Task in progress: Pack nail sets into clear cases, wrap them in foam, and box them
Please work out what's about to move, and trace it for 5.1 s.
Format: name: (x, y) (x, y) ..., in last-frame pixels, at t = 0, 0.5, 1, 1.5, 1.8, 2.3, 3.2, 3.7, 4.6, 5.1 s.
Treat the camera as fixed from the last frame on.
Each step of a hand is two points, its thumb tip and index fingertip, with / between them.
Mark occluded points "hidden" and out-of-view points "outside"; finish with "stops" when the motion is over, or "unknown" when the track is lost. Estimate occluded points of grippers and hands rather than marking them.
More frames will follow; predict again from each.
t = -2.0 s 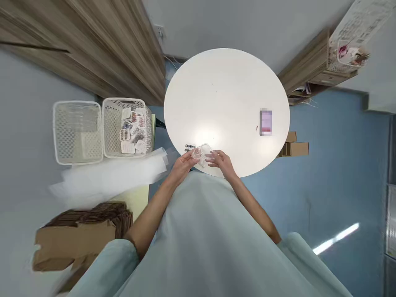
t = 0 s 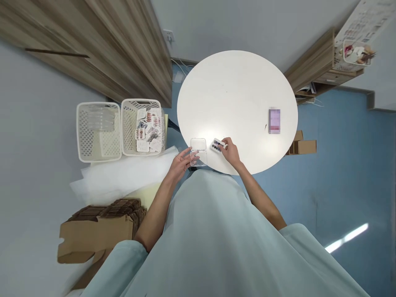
clear plastic hinged case: (198, 153) (224, 149) (228, 150) (226, 150) (222, 152) (219, 152) (217, 152) (212, 152) (202, 146) (202, 146)
card of dark press-on nails: (217, 146) (230, 150) (228, 156) (227, 157) (223, 159) (221, 155) (218, 153) (212, 152) (202, 146) (202, 147)
left hand: (195, 155)/(193, 147) (221, 151)/(219, 143) (226, 151)/(223, 142) (223, 152)/(221, 142) (218, 154)/(217, 145) (213, 149)/(214, 143) (212, 149)/(211, 140) (205, 158)/(203, 153) (199, 150)/(196, 148) (195, 151)/(194, 149)
right hand: (219, 145)/(222, 143) (232, 149)/(234, 146) (231, 155)/(230, 150) (241, 138)/(238, 140) (231, 135)/(229, 143) (231, 142)/(228, 141) (223, 158)/(223, 163) (216, 158)/(218, 163) (206, 150)/(207, 155) (205, 150)/(210, 156)

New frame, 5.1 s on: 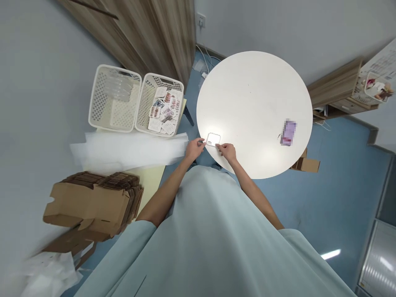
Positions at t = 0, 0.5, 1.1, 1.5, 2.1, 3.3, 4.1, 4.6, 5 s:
white foam wrapping sheet: (133, 149) (133, 149) (131, 150) (133, 151) (165, 149) (249, 128) (248, 131) (238, 130) (235, 129)
left hand: (207, 143)/(205, 141) (156, 153)/(150, 151) (147, 155)/(147, 154) (142, 157)/(145, 156) (194, 158)/(198, 158) (243, 144)/(241, 144) (244, 144)/(242, 143) (226, 134)/(224, 134) (221, 138)/(220, 135)
right hand: (217, 144)/(220, 151) (184, 145)/(192, 150) (168, 149)/(174, 152) (167, 153)/(171, 153) (190, 144)/(197, 146) (260, 139)/(256, 144) (252, 141)/(246, 146) (256, 145)/(254, 145) (252, 144)/(251, 144)

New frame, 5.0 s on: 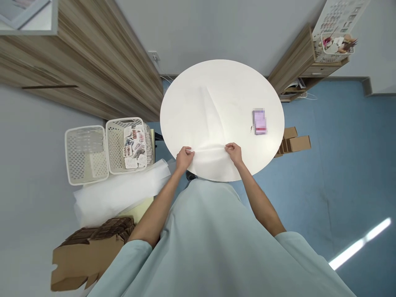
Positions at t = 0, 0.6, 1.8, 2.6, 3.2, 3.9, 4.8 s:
white foam wrapping sheet: (209, 137) (206, 137) (210, 130) (215, 129) (205, 126) (205, 127) (208, 130)
left hand: (193, 152)/(192, 150) (193, 154)/(192, 149) (209, 167)/(212, 155) (211, 167)/(213, 155) (203, 163)/(204, 164) (203, 164)/(203, 166) (205, 172)/(213, 162)
right hand: (225, 146)/(226, 147) (224, 144)/(225, 144) (230, 143)/(234, 144) (218, 166)/(218, 167) (204, 171)/(204, 171) (213, 164)/(215, 167) (212, 163)/(218, 168)

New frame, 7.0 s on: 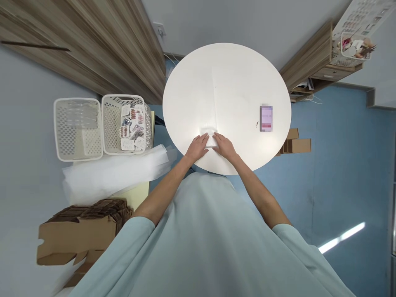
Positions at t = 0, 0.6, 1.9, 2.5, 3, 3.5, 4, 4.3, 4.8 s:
white foam wrapping sheet: (208, 117) (209, 130) (210, 123) (210, 136) (210, 130) (209, 129) (209, 141) (209, 138) (209, 134)
left hand: (208, 150)/(211, 136) (208, 163)/(207, 151) (207, 149)/(211, 137) (207, 163)/(207, 150) (205, 145)/(201, 151) (205, 146)/(212, 140) (207, 163)/(209, 152) (209, 155)/(207, 147) (203, 143)/(202, 146)
right hand: (215, 148)/(211, 137) (211, 163)/(211, 153) (213, 147)/(210, 139) (212, 162)/(212, 153) (216, 143)/(215, 144) (214, 144)/(211, 138) (212, 162)/(211, 152) (213, 156)/(212, 149) (215, 143)/(215, 143)

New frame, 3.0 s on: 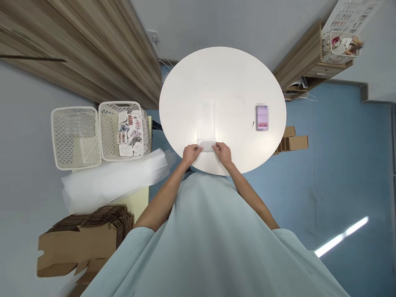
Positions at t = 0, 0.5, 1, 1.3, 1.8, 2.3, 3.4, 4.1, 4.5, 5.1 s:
white foam wrapping sheet: (207, 132) (206, 131) (207, 143) (207, 140) (206, 136) (205, 135) (206, 142) (204, 142) (200, 143) (184, 148)
left hand: (203, 147)/(200, 153) (203, 148)/(209, 141) (206, 164)/(208, 153) (207, 157)/(205, 149) (201, 145)/(200, 148) unknown
right hand: (213, 144)/(213, 145) (212, 145)/(208, 140) (211, 164)/(209, 153) (211, 157)/(210, 150) (213, 144)/(213, 145) (210, 145)/(207, 138) (212, 143)/(213, 139) (207, 152)/(206, 145) (203, 154)/(202, 146) (188, 161)/(186, 152)

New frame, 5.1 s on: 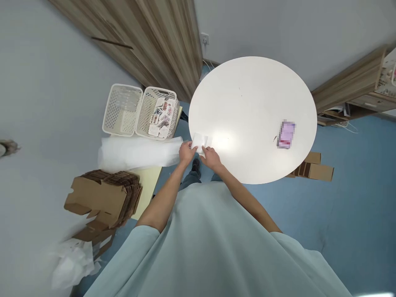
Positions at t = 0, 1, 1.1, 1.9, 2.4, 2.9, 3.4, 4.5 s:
flat brown cardboard box blank: (96, 199) (96, 199) (93, 202) (86, 206) (2, 225) (181, 151) (239, 143) (241, 143)
left hand: (197, 147)/(194, 143) (120, 206)/(118, 202) (121, 208)/(121, 204) (104, 214)/(111, 205) (10, 248)/outside (175, 177)/(191, 171) (233, 165)/(242, 162) (222, 161)/(228, 159)
right hand: (201, 156)/(202, 147) (146, 192)/(146, 183) (138, 196)/(137, 187) (134, 211)/(133, 206) (86, 206)/(92, 195) (215, 166)/(222, 152) (260, 165)/(259, 161) (255, 154)/(259, 144)

